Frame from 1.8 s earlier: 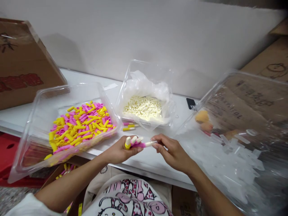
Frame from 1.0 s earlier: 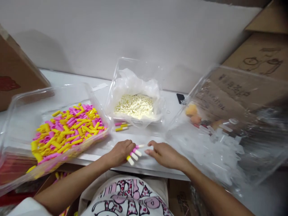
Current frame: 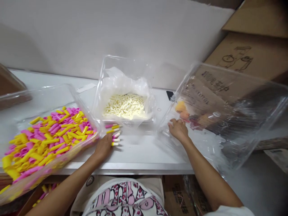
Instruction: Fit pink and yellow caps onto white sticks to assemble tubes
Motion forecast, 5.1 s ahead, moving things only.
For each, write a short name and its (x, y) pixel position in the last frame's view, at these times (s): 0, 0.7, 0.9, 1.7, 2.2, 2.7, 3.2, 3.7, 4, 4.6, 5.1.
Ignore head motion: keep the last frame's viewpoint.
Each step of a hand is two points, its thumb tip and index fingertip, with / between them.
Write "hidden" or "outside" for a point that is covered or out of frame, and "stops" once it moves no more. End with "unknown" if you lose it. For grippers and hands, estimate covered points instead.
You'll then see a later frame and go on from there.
handful of pink and yellow white-tipped tubes: (115, 140) (114, 139) (113, 140) (115, 144) (122, 157) (128, 155) (128, 150) (114, 137) (118, 143) (128, 156) (123, 144)
clear plastic cap: hidden hidden hidden (147, 130) (134, 146) (138, 148) (134, 143) hidden hidden hidden hidden
clear plastic cap: hidden hidden hidden hidden hidden hidden hidden hidden (149, 130) (135, 148) hidden
right hand: (170, 123)/(172, 121) (173, 115)/(175, 110) (172, 116)/(176, 114) (152, 129)/(151, 124) (132, 147)/(137, 150) (135, 150)/(137, 151) (151, 138)/(155, 143) (172, 122)/(170, 121) (152, 131)/(152, 126) (135, 149)/(138, 151) (160, 133)/(160, 134)

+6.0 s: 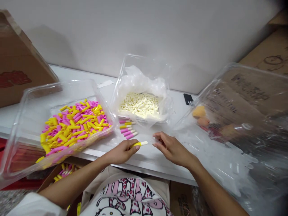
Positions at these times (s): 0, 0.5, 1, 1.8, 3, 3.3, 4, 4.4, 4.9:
handful of pink and yellow white-tipped tubes: (140, 144) (139, 149) (133, 140) (129, 139) stops
clear plastic cap: (154, 140) (145, 148) (137, 139) hidden hidden hidden hidden hidden hidden
left hand: (141, 146)/(136, 152) (139, 151)/(138, 157) (132, 142)/(132, 140) (84, 94)/(82, 98) (94, 117)/(92, 120) (81, 137)/(86, 135) (94, 115)/(92, 115) (90, 125)/(92, 122) (75, 133)/(84, 123)
right hand: (156, 144)/(152, 139) (146, 150)/(144, 149) (141, 142)/(141, 143) (149, 118)/(150, 118) (102, 132)/(105, 128) (106, 129)/(105, 127) (108, 125)/(107, 124) (109, 125)/(108, 125) (108, 127)/(111, 129)

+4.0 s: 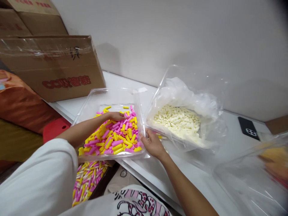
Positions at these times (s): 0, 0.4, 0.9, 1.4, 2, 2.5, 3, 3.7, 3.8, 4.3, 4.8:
clear plastic tub of pink and yellow caps: (112, 125) (111, 126) (109, 127) (108, 128) (106, 130) stops
handful of pink white-tipped tubes: hidden hidden hidden hidden (164, 176) (161, 165) (168, 166) (142, 142) (132, 137) (130, 136) (136, 132)
left hand: (128, 120)/(126, 119) (127, 131)/(127, 127) (115, 135)/(122, 127) (120, 134)/(120, 131) (166, 169)/(167, 172) (163, 166)/(160, 169) (170, 169)/(166, 172) (141, 148)/(140, 150) (130, 138)/(128, 141) (125, 136)/(126, 138) (145, 140)/(141, 143)
right hand: (142, 136)/(140, 133) (143, 136)/(141, 135) (142, 137)/(144, 140) (146, 134)/(147, 131) (189, 131)/(185, 130) (184, 127)/(181, 127) (177, 165)/(173, 167) (200, 172)/(194, 164) (208, 159)/(202, 157) (180, 124)/(177, 122) (172, 135)/(168, 129)

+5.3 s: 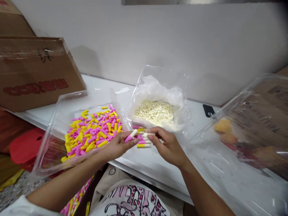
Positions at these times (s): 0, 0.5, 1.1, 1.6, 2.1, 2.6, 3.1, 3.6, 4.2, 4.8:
handful of pink white-tipped tubes: (131, 136) (134, 139) (137, 148) (112, 116) (114, 119) (123, 129) (144, 153) (151, 159) (143, 152) (148, 168)
clear plastic cap: hidden hidden hidden hidden hidden hidden hidden hidden (165, 151) (157, 159)
short white stick: (147, 135) (145, 139) (142, 143) hidden hidden hidden hidden hidden hidden hidden
short white stick: hidden hidden hidden hidden hidden (138, 128) (149, 148) hidden hidden hidden
left hand: (140, 140)/(140, 142) (140, 143)/(142, 142) (135, 150)/(138, 150) (115, 121)/(109, 124) (117, 124)/(111, 127) (133, 134)/(130, 137) (140, 156)/(148, 152) (155, 160)/(150, 166) (151, 156)/(145, 162) (150, 164)/(151, 161)
right hand: (149, 136)/(145, 134) (147, 139)/(144, 139) (142, 143)/(141, 145) (158, 114)/(157, 117) (141, 112)/(141, 111) (142, 126)/(141, 130) (152, 146)/(150, 151) (195, 148)/(192, 144) (168, 155)/(166, 150) (157, 152)/(159, 166)

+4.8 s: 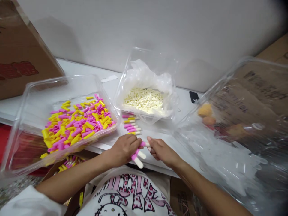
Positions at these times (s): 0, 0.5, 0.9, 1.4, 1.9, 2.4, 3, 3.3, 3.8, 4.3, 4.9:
handful of pink white-tipped tubes: (140, 154) (136, 143) (134, 138) (139, 143) (141, 158) (140, 149) (143, 152) (142, 162) (143, 161) (134, 139) (145, 153)
clear plastic cap: hidden hidden hidden (154, 138) (150, 149) (148, 148) (152, 148) (150, 151) (151, 154) hidden hidden
left hand: (140, 149)/(142, 146) (131, 140)/(137, 133) (135, 140)/(133, 140) (146, 145)/(145, 150) (144, 153)/(139, 156) (143, 153)/(139, 158) (144, 155)/(139, 158) (145, 155)/(140, 157) (145, 154)/(142, 154) (132, 137)/(134, 133) (143, 153)/(140, 156)
right hand: (148, 138)/(150, 150) (187, 130)/(187, 130) (180, 129)/(181, 129) (159, 138)/(157, 133) (149, 149)/(153, 155) (150, 150)/(147, 151) (154, 151)/(149, 150) (151, 148)/(152, 157) (154, 149)/(158, 157) (181, 131)/(182, 130) (157, 141)/(155, 139)

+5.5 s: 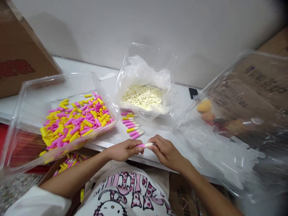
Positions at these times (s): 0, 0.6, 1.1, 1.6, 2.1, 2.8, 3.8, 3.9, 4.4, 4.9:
handful of pink white-tipped tubes: (145, 145) (143, 146) (138, 121) hidden hidden hidden hidden hidden hidden hidden
batch of capped pink and yellow tubes: (131, 125) (131, 125) (133, 128) (131, 127) (138, 123) (139, 128) hidden hidden hidden hidden
left hand: (145, 148)/(142, 155) (142, 150)/(137, 151) (137, 122)/(136, 120) (134, 115)/(132, 113) (134, 120)/(132, 119) (135, 126)/(137, 130) outside outside (75, 129)/(74, 129) (82, 118)/(82, 122)
right hand: (152, 146)/(149, 146) (145, 146)/(149, 153) (143, 140)/(136, 129) (136, 137)/(132, 127) (144, 130)/(144, 127) (138, 134)/(137, 132) (74, 167)/(79, 167) (88, 158)/(93, 160) (126, 143)/(124, 144) (133, 100)/(132, 98)

